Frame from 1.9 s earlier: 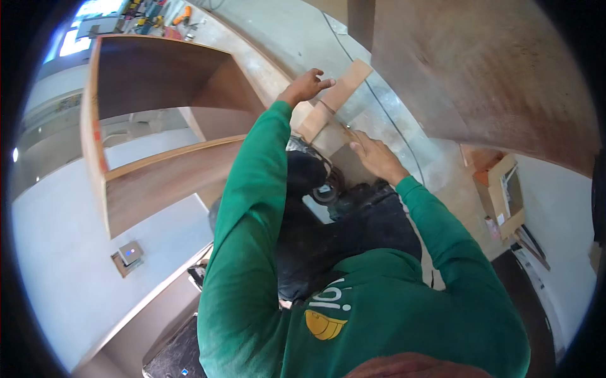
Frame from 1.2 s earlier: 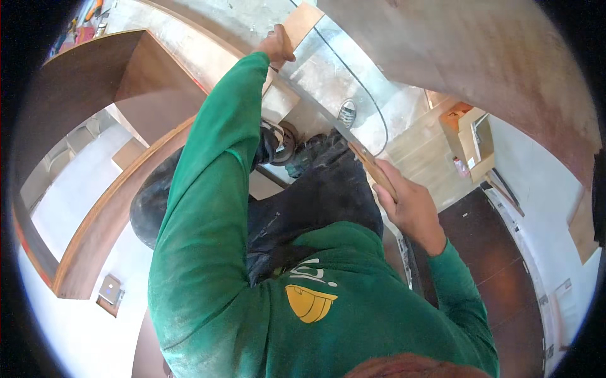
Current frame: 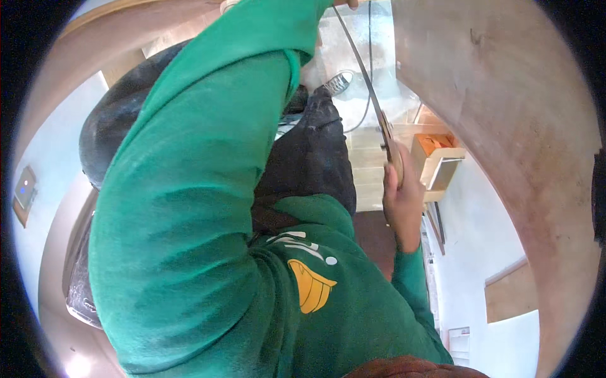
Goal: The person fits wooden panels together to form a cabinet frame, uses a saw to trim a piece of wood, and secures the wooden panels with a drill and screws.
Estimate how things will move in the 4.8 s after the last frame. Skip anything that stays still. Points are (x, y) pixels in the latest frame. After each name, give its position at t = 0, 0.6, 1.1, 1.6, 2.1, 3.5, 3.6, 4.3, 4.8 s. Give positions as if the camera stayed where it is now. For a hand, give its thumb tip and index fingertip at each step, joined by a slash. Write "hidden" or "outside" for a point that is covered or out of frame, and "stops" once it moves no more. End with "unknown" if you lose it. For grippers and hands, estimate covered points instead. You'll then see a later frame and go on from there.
hand saw with wooden handle: (371, 90) (369, 91) (343, 29) (343, 17) (340, 15) (354, 47) (360, 61) (375, 94) (389, 101)
left hand: (358, 7)/outside (355, 8)/outside outside (349, 3)/outside (347, 1)/outside (348, 2)/outside (348, 3)/outside outside outside
right hand: (387, 161)/(395, 138) (381, 157)/(394, 134) (350, 86)/(362, 70) (348, 57)/(360, 45) (344, 49)/(353, 40) (354, 103)/(367, 85) (361, 125)/(375, 104) (379, 144)/(387, 132) (393, 154)/(397, 147)

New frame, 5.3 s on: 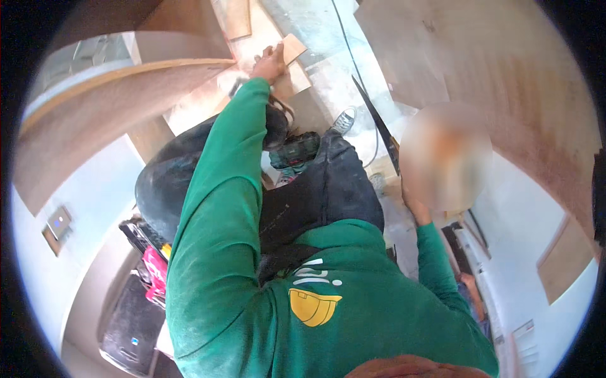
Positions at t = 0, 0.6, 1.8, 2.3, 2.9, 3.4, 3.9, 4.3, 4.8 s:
hand saw with wooden handle: (381, 128) (380, 118) (331, 21) outside hidden (217, 89) stops
long plywood strip: (269, 68) (257, 69) (224, 79) (224, 73) (237, 118) (255, 178) (280, 202) (288, 173) (223, 77)
left hand: (288, 71)/(279, 43) (280, 70)/(274, 39) (262, 65)/(269, 41) (260, 78)/(253, 58) (264, 113)/(264, 109) (280, 168)/(280, 162) (294, 206)/(290, 200) (306, 183)/(297, 176) (273, 101)/(260, 105)
right hand: (403, 164)/(403, 156) (401, 163)/(405, 155) (388, 68)/(388, 70) outside unknown

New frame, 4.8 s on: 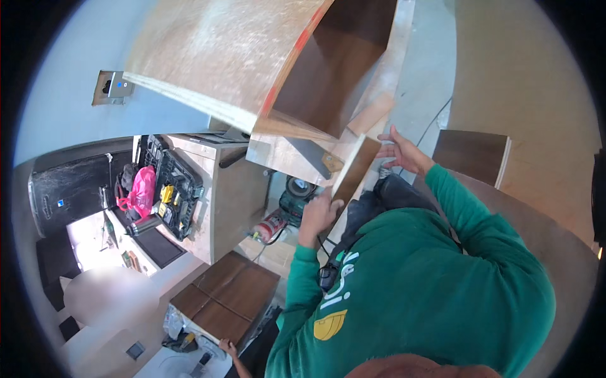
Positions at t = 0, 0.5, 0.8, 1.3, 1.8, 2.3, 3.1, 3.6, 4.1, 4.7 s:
long plywood strip: (345, 189) (380, 138) (382, 106) (359, 48) (359, 39) (347, 25) (348, 3) outside (314, 10) outside
left hand: (341, 203)/(332, 194) (371, 122)/(384, 123) (382, 95)/(391, 106) (368, 187)/(343, 155) (334, 127)/(332, 100) (300, 103)/(302, 90) (286, 117)/(276, 90) (324, 19)/(286, 7) (293, 17)/(250, 42) outside/(258, 32)
right hand: (388, 131)/(376, 140) (405, 131)/(388, 116) (397, 76)/(381, 81) (378, 15)/(359, 15) outside outside outside outside outside outside

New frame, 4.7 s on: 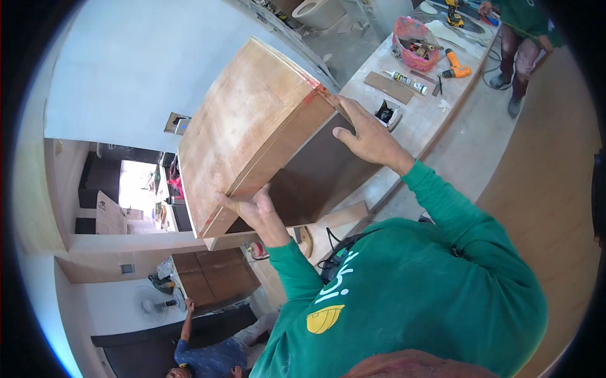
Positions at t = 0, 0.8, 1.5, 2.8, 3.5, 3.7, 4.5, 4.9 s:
long plywood strip: (268, 161) (277, 166) (269, 172) (245, 175) (256, 175) (268, 167) (272, 173) (270, 160)
left hand: (217, 192)/(222, 179) (218, 199)/(225, 186) (221, 195)/(232, 176) (234, 170)/(237, 173) (223, 184)/(230, 175) (221, 190)/(232, 173) (222, 194)/(219, 192) (213, 202)/(220, 191)
right hand: (340, 131)/(342, 96) (363, 132)/(345, 97) (378, 122)/(347, 96) (205, 227)/(196, 220) (187, 213)/(164, 201) (185, 151)/(154, 113) (341, 123)/(344, 96) (316, 114)/(327, 88)

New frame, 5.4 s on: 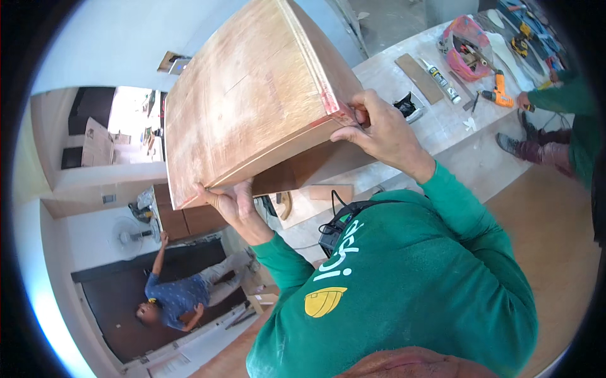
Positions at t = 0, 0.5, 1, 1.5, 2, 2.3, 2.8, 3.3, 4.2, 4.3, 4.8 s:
long plywood strip: (265, 159) (256, 167) (256, 168) (253, 168) (272, 158) (272, 162) (282, 160) (317, 162) (337, 159) (327, 160) (339, 187)
left hand: (196, 188)/(206, 163) (198, 195)/(211, 162) (203, 195)/(214, 164) (202, 194)/(213, 161) (201, 196)/(213, 164) (199, 197)/(211, 166) (207, 198)/(220, 165) (286, 159)/(290, 152) (335, 156)/(322, 153) (342, 170)/(328, 165) (390, 196)/(381, 191)
right hand: (336, 138)/(356, 107) (329, 130)/(356, 101) (334, 127)/(361, 102) (334, 125)/(360, 102) (351, 131)/(368, 106) (399, 140)/(409, 128) (427, 149)/(436, 148) (438, 177)/(446, 182) (368, 280)/(355, 252) (365, 311)/(339, 283) (490, 194)/(487, 173)

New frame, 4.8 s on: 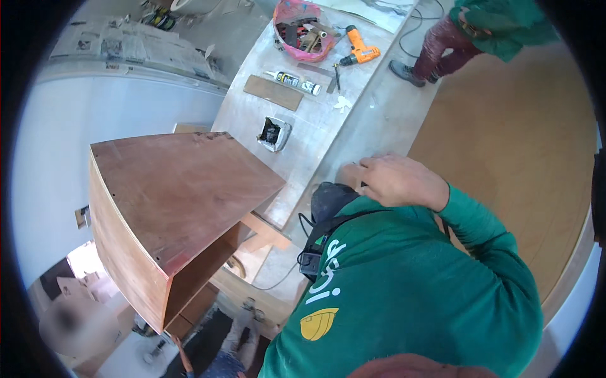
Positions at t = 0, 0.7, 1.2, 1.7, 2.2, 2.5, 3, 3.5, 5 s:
long plywood strip: (265, 231) (287, 163) hidden hidden hidden hidden hidden hidden hidden
orange cordless drill: (359, 49) (359, 49) (359, 49) (359, 49) (360, 57) (365, 59) (376, 68) (384, 60) (388, 71)
pink plastic bag of tools: (304, 32) (304, 32) (302, 35) (300, 50) (300, 38) (302, 39) (302, 52) (301, 60) (302, 57)
left hand: (312, 211)/(304, 210) (310, 146)/(308, 146) (299, 38)/(280, 33) (285, 56)/(276, 55) (332, 33)/(316, 37) (322, 34)/(314, 37) (297, 57)/(296, 58) (293, 67)/(291, 70) (294, 61)/(295, 65)
right hand: (366, 196)/(353, 175) (386, 93)/(385, 82) (371, 37)/(369, 30) (389, 51)/(385, 45) (366, 59)/(356, 59) (360, 61)/(356, 62) (390, 69)/(381, 61) (392, 69)/(389, 62) (395, 79)/(393, 73)

